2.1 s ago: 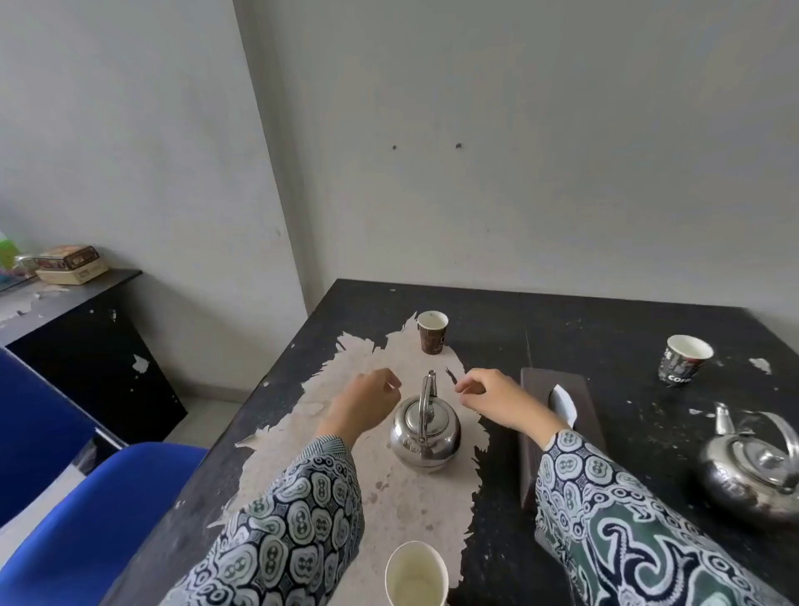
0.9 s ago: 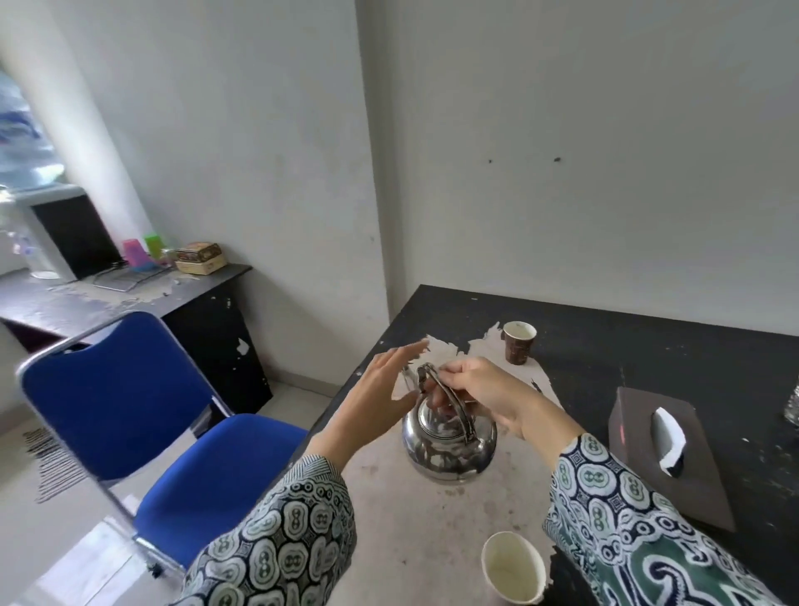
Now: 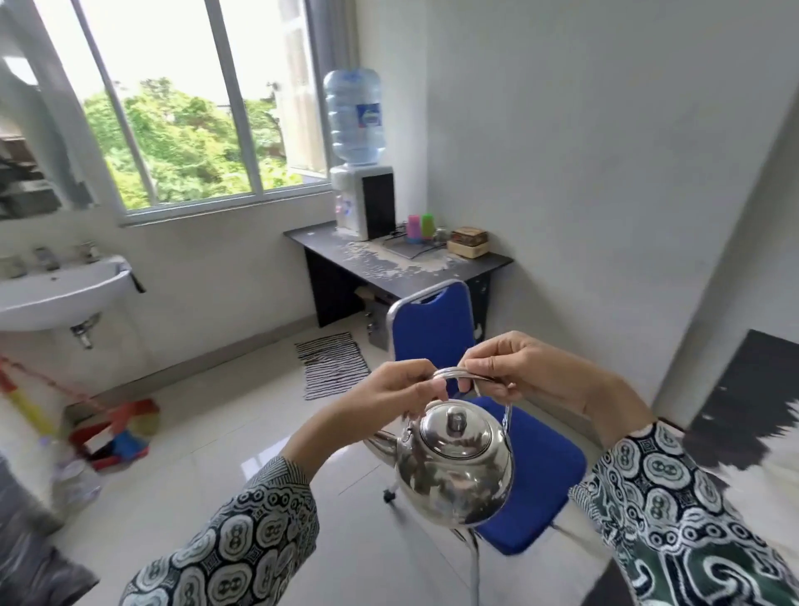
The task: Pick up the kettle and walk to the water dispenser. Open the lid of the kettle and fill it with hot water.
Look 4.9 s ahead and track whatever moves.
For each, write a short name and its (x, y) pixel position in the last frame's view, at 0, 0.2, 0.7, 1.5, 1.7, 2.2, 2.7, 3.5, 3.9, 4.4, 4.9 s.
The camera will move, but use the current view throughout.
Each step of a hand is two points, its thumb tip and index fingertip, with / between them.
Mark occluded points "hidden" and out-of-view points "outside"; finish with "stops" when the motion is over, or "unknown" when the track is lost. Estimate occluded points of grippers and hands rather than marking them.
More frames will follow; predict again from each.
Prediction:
stainless steel kettle: (454, 466) (350, 410) (269, 301) (256, 221) (267, 215) (296, 209) (316, 217) (318, 216) (323, 224) stops
round steel kettle lid with knob: (456, 429) (353, 382) (270, 285) (257, 212) (267, 207) (295, 203) (316, 212) (318, 211) (324, 218) stops
left hand: (449, 384)/(447, 405) (347, 324)/(339, 366) (271, 258)/(261, 279) (264, 198)/(254, 210) (274, 195)/(265, 205) (300, 198)/(294, 206) (321, 210)/(316, 217) (323, 212)/(318, 215) (320, 223)/(321, 220) (322, 222)/(327, 219) (322, 225)/(329, 218)
right hand: (460, 366)/(458, 392) (363, 336)/(360, 355) (278, 263)/(277, 273) (259, 197)/(265, 208) (269, 194)/(274, 203) (299, 197)/(300, 202) (319, 211)/(319, 214) (322, 215)/(321, 214) (317, 231)/(319, 228) (318, 231)/(319, 229) (322, 224)/(330, 226)

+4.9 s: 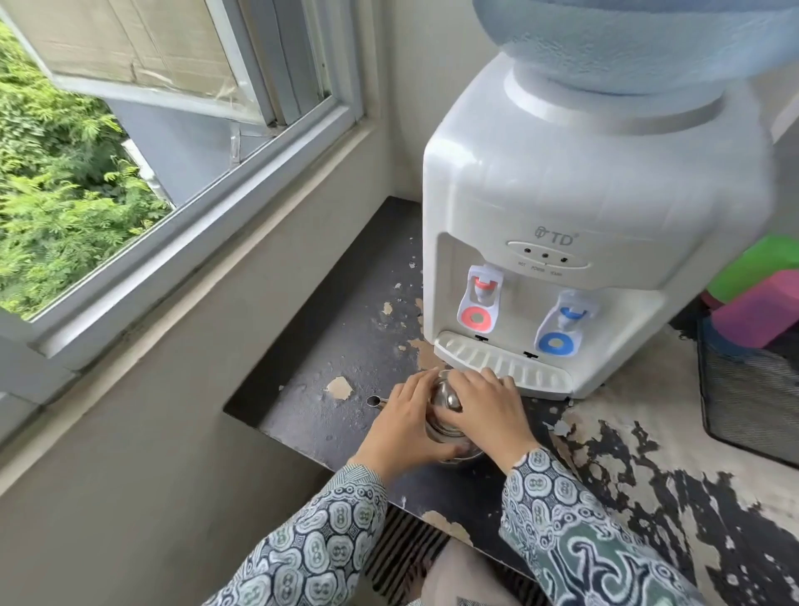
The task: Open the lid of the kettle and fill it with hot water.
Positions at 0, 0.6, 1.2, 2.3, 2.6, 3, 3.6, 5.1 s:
stainless steel kettle: (447, 422) (450, 421) (454, 416) (457, 417) (465, 396) (473, 355) (468, 350) (472, 348)
round steel kettle lid with knob: (449, 402) (451, 400) (512, 378) (546, 446) stops
left hand: (473, 443)/(444, 365) (477, 441)/(450, 368) (473, 444)/(449, 373) (463, 474)/(445, 370) (479, 446)/(438, 351) (484, 387)/(449, 318) (473, 376)/(446, 313) (481, 374)/(449, 299)
right hand: (431, 402)/(450, 382) (449, 386)/(459, 405) (517, 372)/(526, 381) (468, 419)/(484, 382) (479, 385)/(492, 357) (494, 341)/(499, 320) (473, 347)/(480, 332) (493, 364)/(483, 332)

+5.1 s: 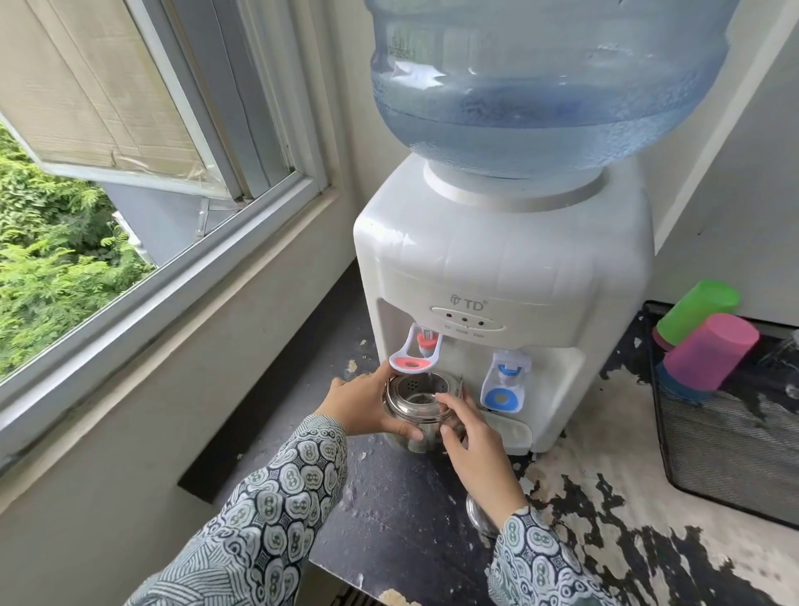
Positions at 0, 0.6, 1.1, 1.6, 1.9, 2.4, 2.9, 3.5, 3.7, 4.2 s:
red and white hot water tap lever: (411, 362) (411, 362) (411, 362) (411, 362) (411, 362) (411, 362) (411, 362) (408, 365) (420, 375) (426, 378)
left hand: (427, 435)/(401, 357) (425, 434)/(400, 358) (424, 435)/(402, 358) (425, 433)/(402, 358) (425, 433)/(401, 358) (426, 434)/(402, 357) (428, 435)/(402, 357) (427, 436)/(401, 356) (426, 436)/(401, 363) (426, 436)/(400, 373)
right hand: (441, 424)/(430, 391) (443, 432)/(435, 386) (441, 436)/(436, 384) (440, 436)/(440, 381) (439, 435)/(443, 377) (438, 437)/(453, 377) (439, 389)/(438, 375) (410, 362)/(425, 371) (423, 374)/(431, 382) (441, 391)/(446, 394)

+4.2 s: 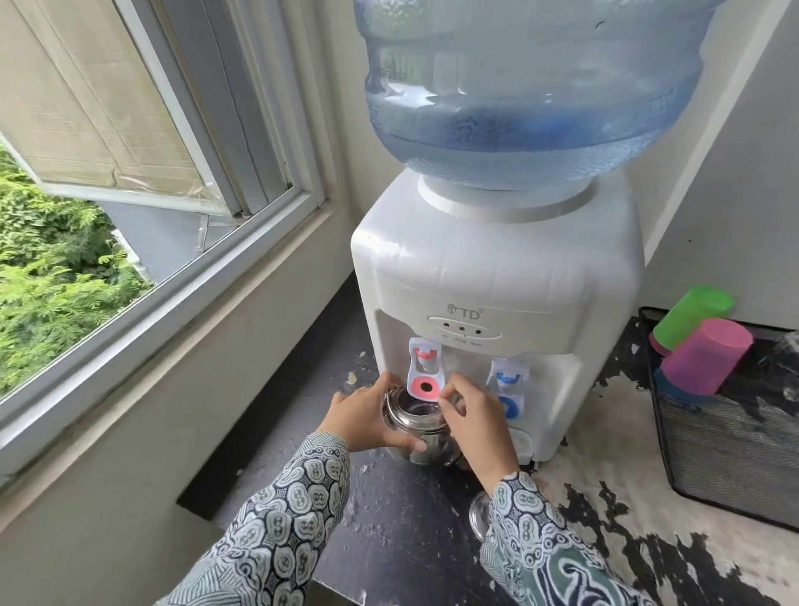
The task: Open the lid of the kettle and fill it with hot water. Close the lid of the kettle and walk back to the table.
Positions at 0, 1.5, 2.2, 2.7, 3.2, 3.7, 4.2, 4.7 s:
stainless steel kettle: (422, 424) (395, 498) (394, 497) (396, 495) (394, 494) (388, 497) (382, 499) (379, 507)
round steel kettle lid with knob: (482, 515) (471, 517) (391, 459) (373, 476) (375, 475) (360, 477) (348, 477) (344, 489)
left hand: (427, 447)/(400, 384) (381, 563)/(388, 454) (384, 559)/(387, 442) (386, 559)/(393, 456) (380, 554)/(389, 459) (378, 453)/(382, 463) (395, 435)/(370, 473) (409, 445)/(360, 471)
right hand: (441, 400)/(446, 403) (493, 524)/(506, 497) (420, 469)/(436, 458) (390, 488)/(404, 472) (390, 492)/(404, 465) (438, 450)/(426, 469) (443, 440)/(417, 472) (440, 444)/(419, 491)

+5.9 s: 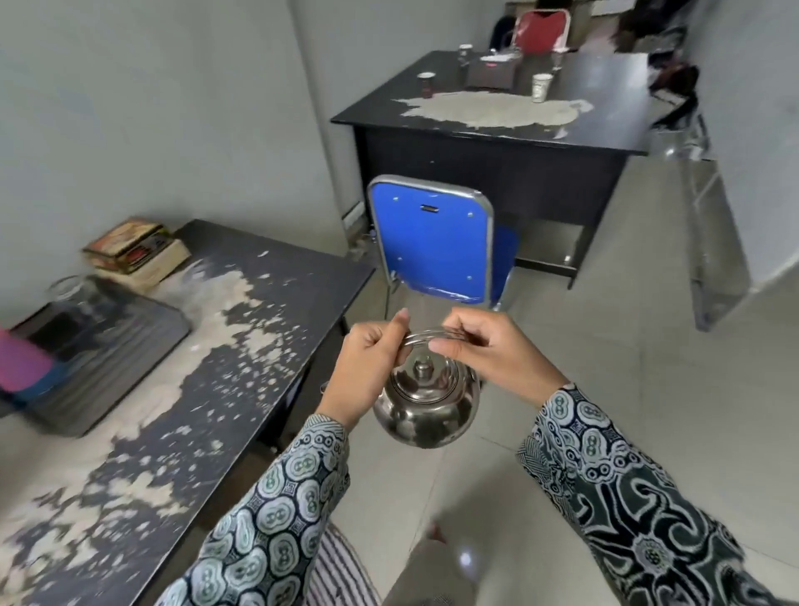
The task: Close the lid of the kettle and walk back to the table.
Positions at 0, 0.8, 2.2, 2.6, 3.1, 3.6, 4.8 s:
stainless steel kettle: (426, 396) (574, 155) (570, 33) (595, 8) (577, 1) (531, 38) (490, 85)
round steel kettle lid with knob: (423, 372) (581, 131) (572, 15) outside outside (535, 25) (494, 73)
left hand: (409, 305)/(394, 358) (580, 99)/(561, 116) (562, 11)/(551, 0) (613, 9)/outside (584, 11)/outside (536, 45)/(524, 21) (498, 90)/(486, 74)
right hand: (427, 341)/(447, 350) (590, 108)/(599, 119) (575, 1)/(574, 1) outside outside (543, 13)/(533, 14) (508, 75)/(494, 75)

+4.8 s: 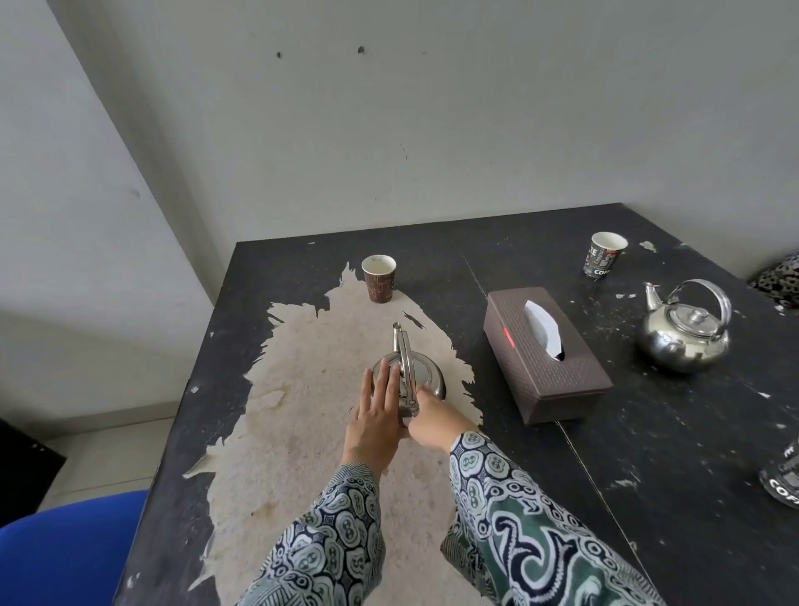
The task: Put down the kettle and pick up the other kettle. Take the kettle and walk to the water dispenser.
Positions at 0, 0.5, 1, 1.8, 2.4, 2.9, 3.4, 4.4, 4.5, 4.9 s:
stainless steel kettle: (684, 336) (684, 336) (684, 336) (688, 341) (724, 348) outside hidden hidden hidden hidden
left hand: (401, 417)/(392, 363) (411, 341)/(411, 303) (629, 273)/(638, 260) (694, 355)/(692, 319) (720, 380)/(752, 330) outside unknown
right hand: (417, 418)/(417, 379) (493, 381)/(479, 383) (739, 308)/(715, 310) (716, 297)/(705, 308) (777, 292)/(768, 303) outside unknown

